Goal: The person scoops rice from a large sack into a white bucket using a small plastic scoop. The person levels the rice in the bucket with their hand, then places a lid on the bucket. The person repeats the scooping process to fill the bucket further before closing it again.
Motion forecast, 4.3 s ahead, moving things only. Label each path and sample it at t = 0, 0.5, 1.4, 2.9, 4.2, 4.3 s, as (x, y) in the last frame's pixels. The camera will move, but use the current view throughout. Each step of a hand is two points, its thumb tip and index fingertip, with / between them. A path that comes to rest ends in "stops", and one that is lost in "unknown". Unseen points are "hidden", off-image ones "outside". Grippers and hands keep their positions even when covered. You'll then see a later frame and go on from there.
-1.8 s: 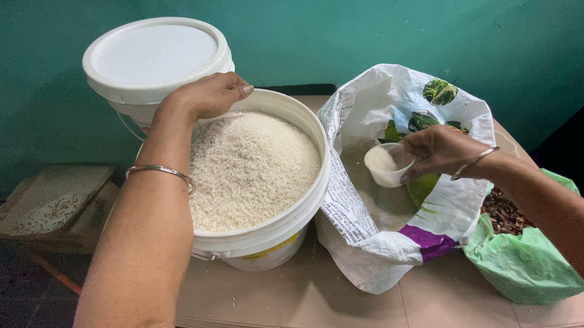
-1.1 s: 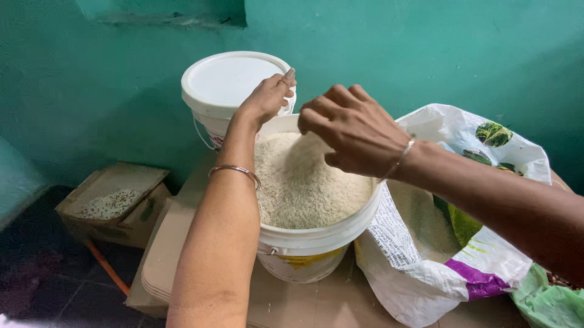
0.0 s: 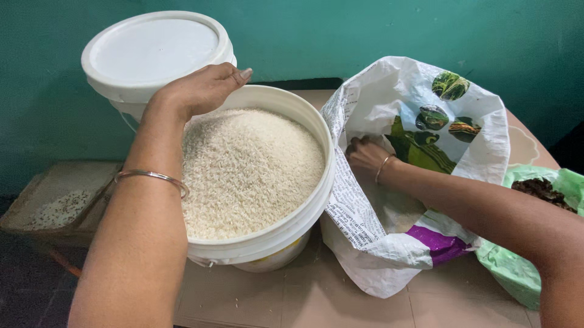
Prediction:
small clear plastic scoop cup: hidden hidden (370, 186) (245, 86) hidden hidden
left hand: (248, 73)/(238, 85) (249, 74)/(239, 87) (249, 72)/(242, 84) (217, 21)/(215, 37) (252, 53)/(245, 63) (253, 53)/(247, 62)
right hand: (365, 166)/(358, 160) (370, 232)/(359, 222) (376, 201)/(385, 195) (274, 100)/(243, 93) (396, 221)/(391, 216) (384, 236)/(368, 224)

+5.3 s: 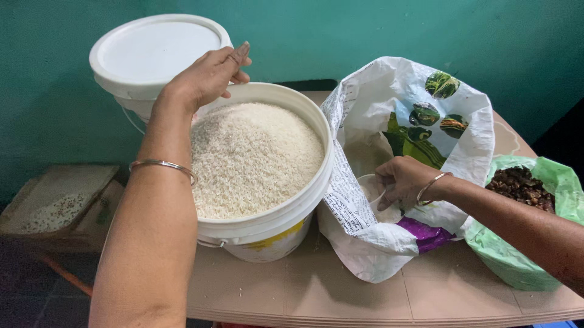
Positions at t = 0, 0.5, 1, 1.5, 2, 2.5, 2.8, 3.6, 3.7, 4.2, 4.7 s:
small clear plastic scoop cup: (373, 191) (391, 116) (239, 91) (390, 162) (370, 202) (369, 208) (371, 201) (429, 153) (413, 167) (400, 167) (393, 71)
white printed rice sack: (404, 169) (404, 169) (404, 169) (404, 169) (404, 169) (389, 176) (412, 166) (433, 158) (428, 152) (419, 156) (440, 134)
left hand: (246, 46)/(245, 65) (243, 32)/(242, 58) (230, 24)/(237, 48) (238, 21)/(240, 46) (380, 56)/(348, 21) (381, 109)/(413, 63) (409, 64)/(444, 41) (420, 88)/(484, 46) (421, 145)/(453, 105) (367, 226)/(368, 220) (382, 223)/(379, 218)
right hand: (384, 209)/(391, 192) (400, 138)/(420, 115) (256, 120)/(232, 110) (383, 182)/(392, 139) (366, 221)/(376, 212) (364, 225)/(375, 217) (366, 226)/(377, 211) (415, 172)/(417, 167) (407, 172)/(418, 169) (386, 174)/(403, 153) (378, 77)/(409, 53)

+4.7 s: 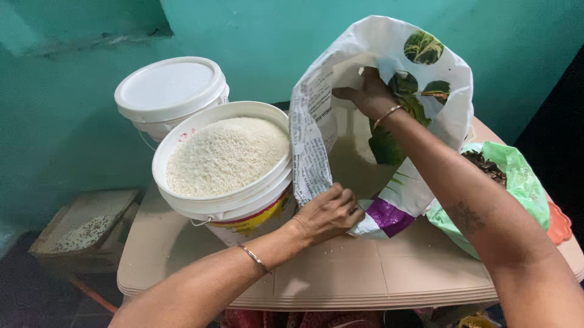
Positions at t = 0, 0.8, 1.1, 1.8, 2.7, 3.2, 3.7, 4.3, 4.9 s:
small clear plastic scoop cup: (349, 86) hidden hidden hidden (349, 109) (219, 111) (361, 145) hidden hidden
white printed rice sack: (379, 129) (368, 136) stops
left hand: (349, 213)/(347, 209) (341, 147)/(338, 130) (299, 93)/(284, 74) (220, 79)/(211, 84) (221, 78)/(222, 99) (227, 89)/(224, 98) (230, 99)/(224, 105) (228, 104)/(222, 109) (230, 106)/(223, 112)
right hand: (335, 92)/(362, 70) (364, 162)/(354, 137) (372, 169)/(360, 161) (373, 196)/(367, 186) (353, 117)/(360, 101) (235, 123)/(207, 117) (364, 160)/(361, 128) (340, 200)/(331, 185) (353, 192)/(351, 184)

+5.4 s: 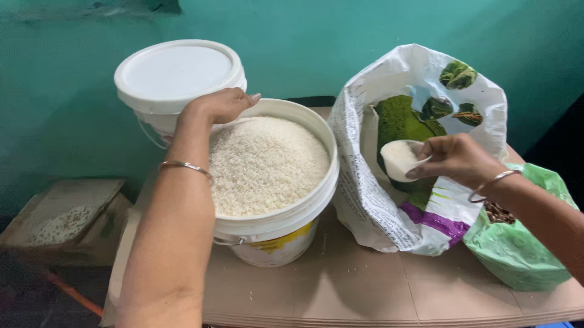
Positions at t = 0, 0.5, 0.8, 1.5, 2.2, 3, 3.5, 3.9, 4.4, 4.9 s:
small clear plastic scoop cup: (404, 160) (326, 99) (263, 94) (421, 140) (400, 167) (381, 190) (411, 151) (334, 120) (270, 81) (403, 138)
right hand: (413, 175)/(420, 170) (335, 124)/(333, 99) (274, 116)/(268, 106) (421, 164)/(433, 141) (361, 208)/(349, 194) (388, 200)/(390, 195) (427, 165)/(432, 160) (342, 148)/(344, 123) (283, 97)/(269, 91) (401, 165)/(415, 145)

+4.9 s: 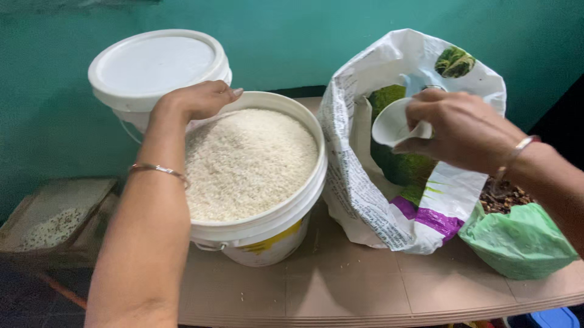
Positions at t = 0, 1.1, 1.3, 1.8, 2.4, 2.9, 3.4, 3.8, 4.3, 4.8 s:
small clear plastic scoop cup: (399, 125) hidden hidden (383, 168) (305, 100) (255, 89) (380, 152) hidden hidden hidden
white printed rice sack: (409, 143) (409, 143) (409, 143) (409, 143) (409, 143) (409, 143) (409, 143) (405, 140) (421, 142) (409, 140)
left hand: (238, 90)/(226, 97) (237, 91)/(227, 94) (238, 93)/(227, 96) (240, 93)/(232, 102) (241, 84)/(234, 93) (239, 86)/(234, 92) (287, 77)/(266, 45) (324, 59)/(337, 49) (329, 86)/(346, 78) (307, 93)/(331, 73)
right hand: (398, 153)/(411, 132) (376, 205)/(365, 198) (379, 206)/(364, 195) (395, 178)/(401, 170) (313, 126)/(312, 74) (274, 94)/(226, 63) (378, 172)/(380, 136) (336, 158)/(332, 143) (372, 127)/(367, 115) (362, 180)/(358, 172)

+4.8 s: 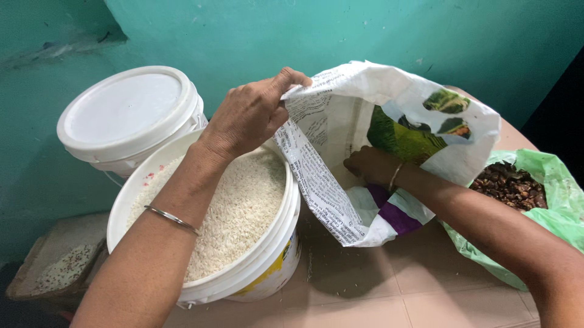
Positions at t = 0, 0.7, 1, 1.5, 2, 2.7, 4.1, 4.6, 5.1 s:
small clear plastic scoop cup: hidden (361, 171) (390, 155) (266, 124) (213, 127) hidden (358, 105) (205, 110) (338, 81)
white printed rice sack: (383, 150) (367, 137) stops
left hand: (281, 102)/(301, 79) (276, 70)/(266, 55) (180, 14)/(199, 29) (185, 52)/(200, 65) (198, 63)/(211, 76) (259, 92)/(258, 86) (210, 54)/(228, 63) (188, 43)/(215, 57) (183, 44)/(211, 56)
right hand: (364, 179)/(359, 170) (364, 182)/(367, 164) (398, 168)/(410, 159) (284, 156)/(261, 102) (233, 131)/(178, 104) (351, 142)/(346, 136) (372, 116)/(373, 104) (239, 139)/(205, 118) (344, 107)/(340, 55)

